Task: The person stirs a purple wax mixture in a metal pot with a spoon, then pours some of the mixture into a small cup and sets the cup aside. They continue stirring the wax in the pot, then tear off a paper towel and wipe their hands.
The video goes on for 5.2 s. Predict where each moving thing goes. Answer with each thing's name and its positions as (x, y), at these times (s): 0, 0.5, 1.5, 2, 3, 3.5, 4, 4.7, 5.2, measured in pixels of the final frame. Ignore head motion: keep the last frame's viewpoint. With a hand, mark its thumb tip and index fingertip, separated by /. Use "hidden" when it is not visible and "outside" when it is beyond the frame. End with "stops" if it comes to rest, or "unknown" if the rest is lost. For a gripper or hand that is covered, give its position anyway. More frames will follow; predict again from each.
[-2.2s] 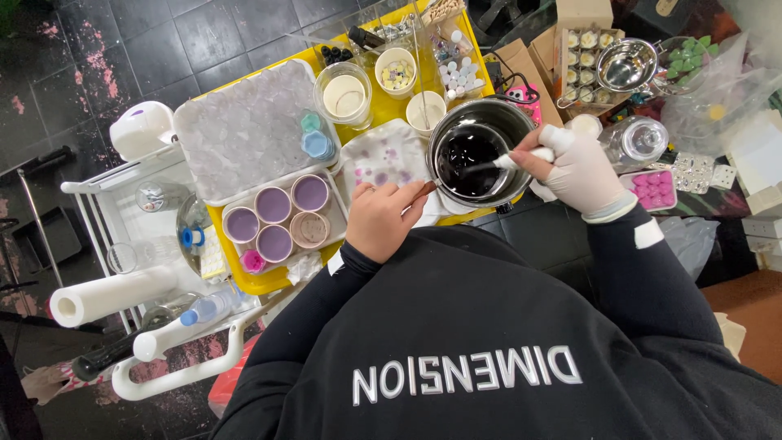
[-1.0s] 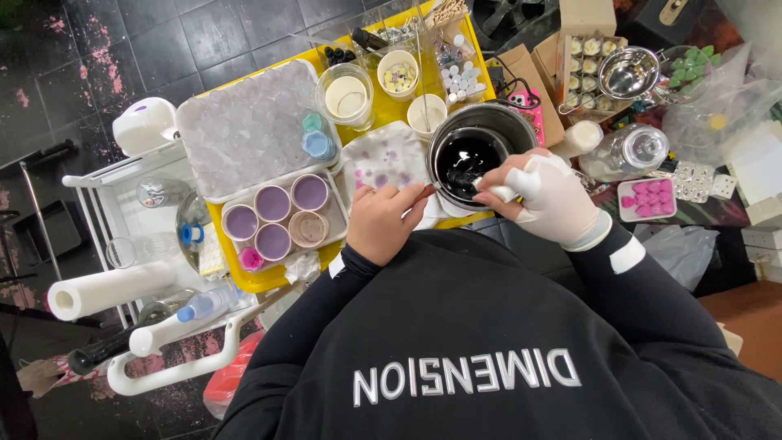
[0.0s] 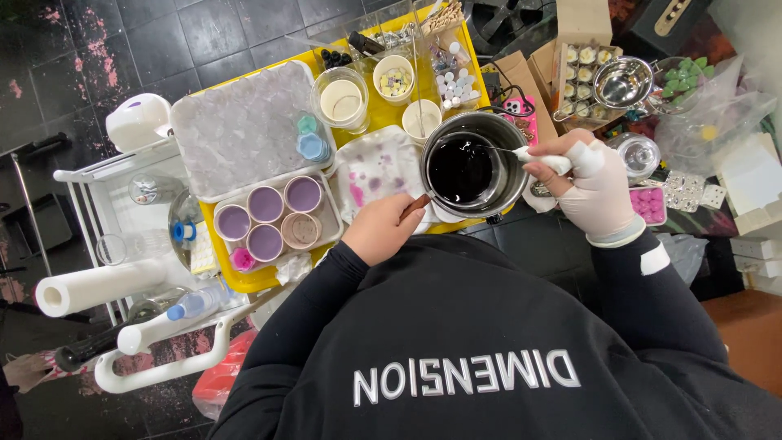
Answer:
small metal pot with wooden handle: (462, 169) (470, 158) (459, 166) (449, 167) (404, 165) (463, 155) (455, 160) (417, 170) (475, 151)
white-handled metal spoon: (525, 154) (540, 143) (536, 154) (521, 156) (471, 161) (515, 146) (513, 154) (479, 170) (530, 149)
left hand: (421, 211)/(412, 217) (429, 211)/(417, 218) (416, 215)/(409, 216) (399, 213)/(396, 215) (340, 208)/(343, 208) (390, 186)/(390, 186) (386, 184)/(391, 183) (344, 197)/(348, 198) (408, 178)/(405, 182)
right hand: (526, 169)/(536, 153) (554, 151)/(560, 143) (557, 156)/(559, 147) (546, 158)/(548, 149) (494, 167)/(500, 154) (537, 150)/(545, 138) (534, 156)/(539, 144) (498, 175)/(502, 164) (554, 159)/(566, 143)

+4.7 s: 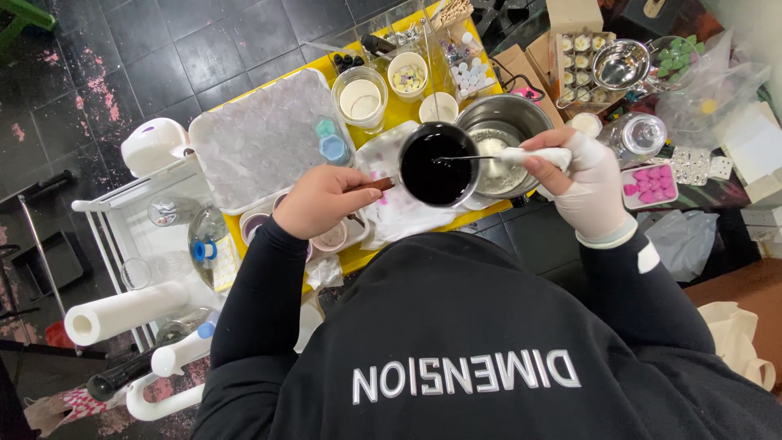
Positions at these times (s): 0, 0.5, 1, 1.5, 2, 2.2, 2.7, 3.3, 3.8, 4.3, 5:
small metal pot with wooden handle: (439, 165) (494, 141) (488, 148) (482, 147) (486, 152) (485, 148) (486, 146) (484, 148) (483, 151) (493, 157) (493, 157)
white-handled metal spoon: (506, 156) (555, 132) (536, 146) (537, 155) (524, 153) (541, 155) (537, 139) (530, 154) (529, 149) (538, 152) (535, 153)
left hand: (373, 196)/(376, 197) (434, 171)/(430, 177) (430, 177)/(426, 183) (429, 173)/(426, 178) (434, 179)/(423, 183) (436, 177)/(429, 182) (431, 172)/(428, 161) (429, 175)/(428, 162) (432, 180)/(427, 163) (410, 210)/(387, 176) (429, 211)/(391, 186)
right hand: (527, 160)/(528, 148) (582, 138)/(591, 123) (550, 153)/(557, 143) (555, 157)/(558, 149) (540, 168)/(546, 154) (558, 156)/(565, 148) (558, 130)/(561, 128) (552, 145)/(555, 143) (548, 141)/(553, 136) (572, 115)/(575, 114) (559, 146)/(561, 134)

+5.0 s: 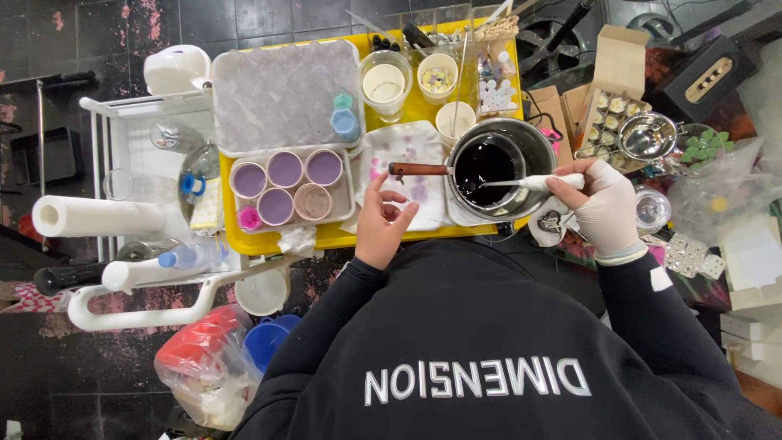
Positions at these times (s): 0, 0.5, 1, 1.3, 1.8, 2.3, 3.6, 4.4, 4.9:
white-handled metal spoon: (529, 182) (557, 183) (561, 179) (549, 171) (531, 189) (555, 193) (534, 179) (541, 179) (560, 203)
left hand: (414, 207)/(386, 173) (415, 202)/(382, 170) (422, 210)/(394, 177) (421, 210)/(390, 178) (409, 174)/(394, 153) (405, 172)/(396, 167) stops
right hand: (552, 181)/(558, 171) (576, 199)/(587, 192) (582, 191)/(594, 192) (567, 181)/(577, 172) (573, 211)/(550, 201) (600, 206)/(585, 201) (558, 192)/(564, 179) (568, 189)/(572, 177) (583, 224)/(591, 222)

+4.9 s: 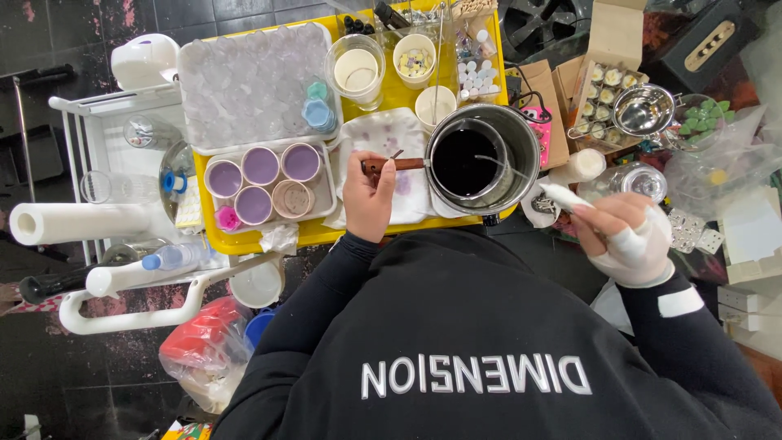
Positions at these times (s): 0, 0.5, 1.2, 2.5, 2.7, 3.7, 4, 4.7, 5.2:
white-handled metal spoon: (550, 191) (545, 198) (560, 188) (451, 56) (437, 62) (426, 66) (402, 60) (413, 60) (413, 60)
paper towel roll: (79, 222) (79, 222) (79, 222) (79, 222) (79, 222) (79, 222) (79, 222) (79, 222) (108, 223)
left hand: (391, 165)/(381, 160) (392, 164)/(382, 160) (394, 166)/(385, 161) (346, 200)/(332, 178) (332, 205)/(317, 185) (322, 211)/(316, 199) (318, 210)/(313, 199) (134, 244)/(126, 243) (92, 231)/(49, 239)
right hand: (574, 212)/(582, 210) (565, 221)/(567, 214) (588, 203)/(594, 198) (467, 47)/(474, 39) (446, 54)/(443, 40) (423, 51)/(417, 19) (405, 49)/(405, 17) (272, 227)/(265, 199) (244, 237)/(244, 216)

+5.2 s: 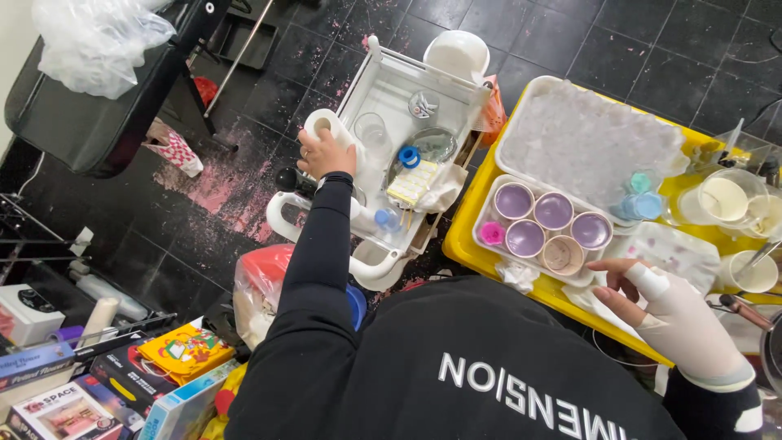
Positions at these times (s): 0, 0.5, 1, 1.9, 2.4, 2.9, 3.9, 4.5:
paper towel roll: (334, 137) (322, 120) (511, 208) (557, 279) (592, 223) (554, 218) (518, 226) (508, 248)
paper towel sheet: hidden hidden hidden hidden hidden hidden (661, 290) (670, 307)
left hand: (351, 147)/(321, 132) (323, 117)/(308, 107) (499, 129)/(526, 117) (622, 299)/(669, 257) (599, 227)/(616, 165) (584, 256)/(589, 207) (561, 234)/(601, 217) (514, 291)/(599, 272)
right hand: (591, 291)/(592, 270) (606, 289)/(600, 268) (632, 264)/(619, 213) (767, 312)/(715, 252) (641, 280)/(719, 210) (651, 235)/(646, 230) (722, 351)/(735, 352) (670, 328)/(692, 272)

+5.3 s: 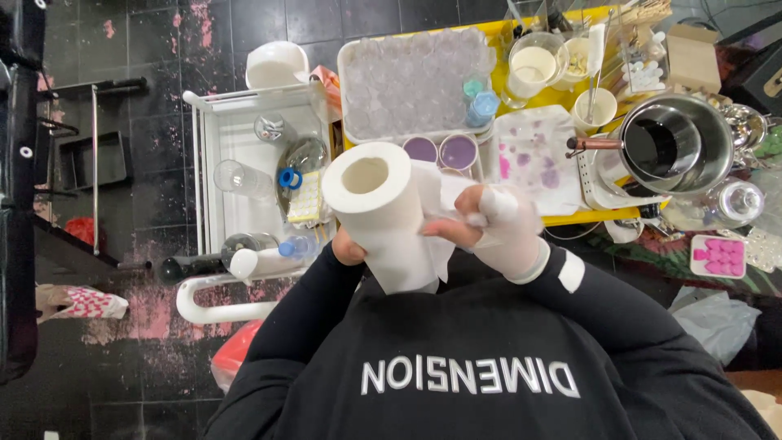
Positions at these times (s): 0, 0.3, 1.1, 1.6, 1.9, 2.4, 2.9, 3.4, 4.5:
paper towel roll: (381, 215) (390, 210) (271, 185) (227, 222) (129, 280) (174, 230) (148, 228) (196, 215) (184, 235)
paper towel sheet: (445, 208) (448, 205) (482, 202) (473, 232) (519, 225) (490, 195) (497, 197) (494, 192) (462, 215)
left hand: (353, 235)/(398, 174) (346, 229)/(386, 172) (274, 209)/(299, 159) (213, 221)/(222, 176) (159, 261)/(157, 220) (202, 239)/(135, 236) (171, 226)/(105, 241) (224, 212)/(177, 220) (441, 243)/(429, 183)
right hand: (434, 229)/(476, 222) (437, 252)/(467, 223) (496, 235)/(527, 183) (493, 249)/(503, 244) (552, 227)/(558, 217) (514, 176)/(511, 175) (527, 180)/(522, 170) (524, 178)/(517, 167) (461, 189)/(461, 180)

